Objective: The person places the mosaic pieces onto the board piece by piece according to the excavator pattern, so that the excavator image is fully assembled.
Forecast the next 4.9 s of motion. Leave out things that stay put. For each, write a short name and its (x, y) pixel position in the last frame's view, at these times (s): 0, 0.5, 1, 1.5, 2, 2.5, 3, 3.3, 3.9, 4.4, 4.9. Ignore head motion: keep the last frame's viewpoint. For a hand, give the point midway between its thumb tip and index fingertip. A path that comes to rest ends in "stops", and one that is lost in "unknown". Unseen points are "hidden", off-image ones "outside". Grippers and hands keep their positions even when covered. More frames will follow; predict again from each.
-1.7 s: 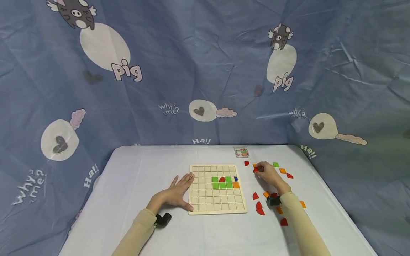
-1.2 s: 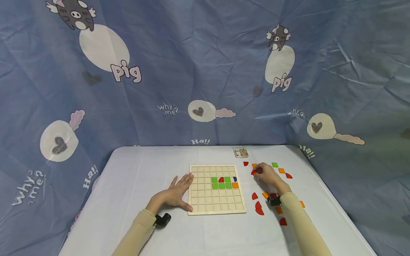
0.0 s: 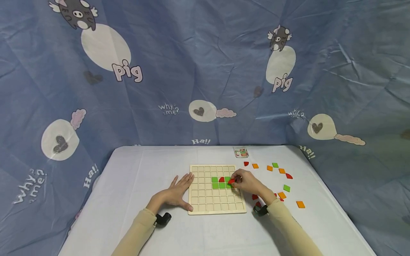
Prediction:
red quarter-circle mosaic piece: (231, 182) (217, 191) stops
orange square mosaic piece: (255, 166) (255, 166) (255, 166) (255, 166) (255, 166) (255, 166) (255, 166) (254, 168) (236, 180) (225, 191) (222, 192)
right hand: (228, 182) (212, 191) (211, 193) (214, 188) (243, 165) (252, 165) (252, 168) (250, 169) (233, 181) (222, 192) (219, 193)

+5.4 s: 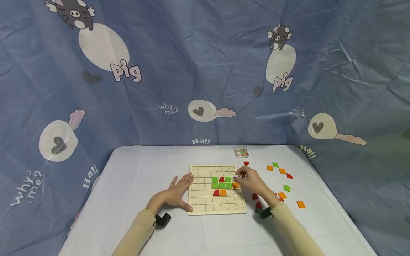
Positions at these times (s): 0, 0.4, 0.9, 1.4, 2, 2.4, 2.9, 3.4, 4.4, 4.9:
orange square mosaic piece: (270, 169) (269, 168) (269, 167) (266, 170) (237, 185) (231, 192) stops
right hand: (231, 177) (259, 166) (266, 169) (261, 170) (233, 186) (227, 193) (226, 193) (228, 183) (243, 165) (242, 163)

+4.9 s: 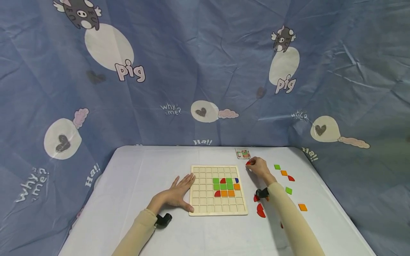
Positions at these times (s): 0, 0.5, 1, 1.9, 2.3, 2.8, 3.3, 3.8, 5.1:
red quarter-circle mosaic piece: (249, 163) (250, 165) (243, 180) (238, 192) stops
right hand: (243, 165) (243, 167) (238, 181) (233, 193) (233, 194) (234, 192) (266, 175) (287, 178) (283, 181)

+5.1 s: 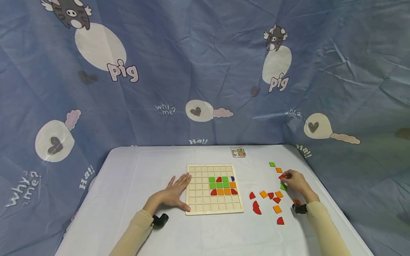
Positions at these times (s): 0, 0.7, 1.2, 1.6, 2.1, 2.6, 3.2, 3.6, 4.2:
red quarter-circle mosaic piece: (283, 177) (258, 181) (237, 198) stops
right hand: (278, 178) (254, 183) (233, 199) (232, 198) (232, 197) (231, 198) (265, 168) (276, 170) (273, 172)

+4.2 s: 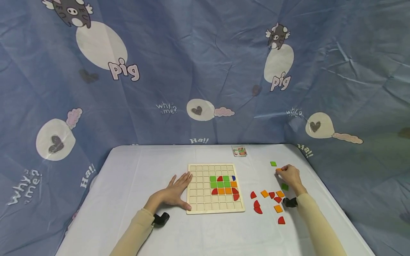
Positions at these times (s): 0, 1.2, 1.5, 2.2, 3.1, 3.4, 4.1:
orange square mosaic piece: (279, 171) (229, 198) stops
orange square mosaic piece: (299, 203) (299, 203) (299, 203) (299, 203) (301, 202) (300, 202) (265, 190)
right hand: (275, 171) (224, 198) (224, 198) (245, 190) (298, 203) (297, 204) (261, 191)

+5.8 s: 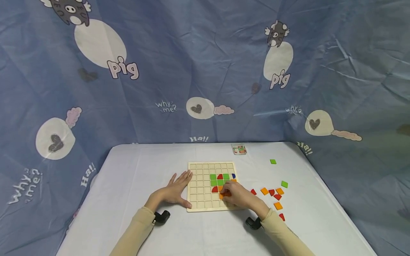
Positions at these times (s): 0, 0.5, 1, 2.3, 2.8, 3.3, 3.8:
red quarter-circle mosaic piece: (253, 192) (253, 192) (253, 192) (227, 191) (214, 198) (215, 195) (215, 195)
right hand: (218, 197) (229, 190) (248, 194) (222, 193) (210, 200) (211, 197) (211, 196)

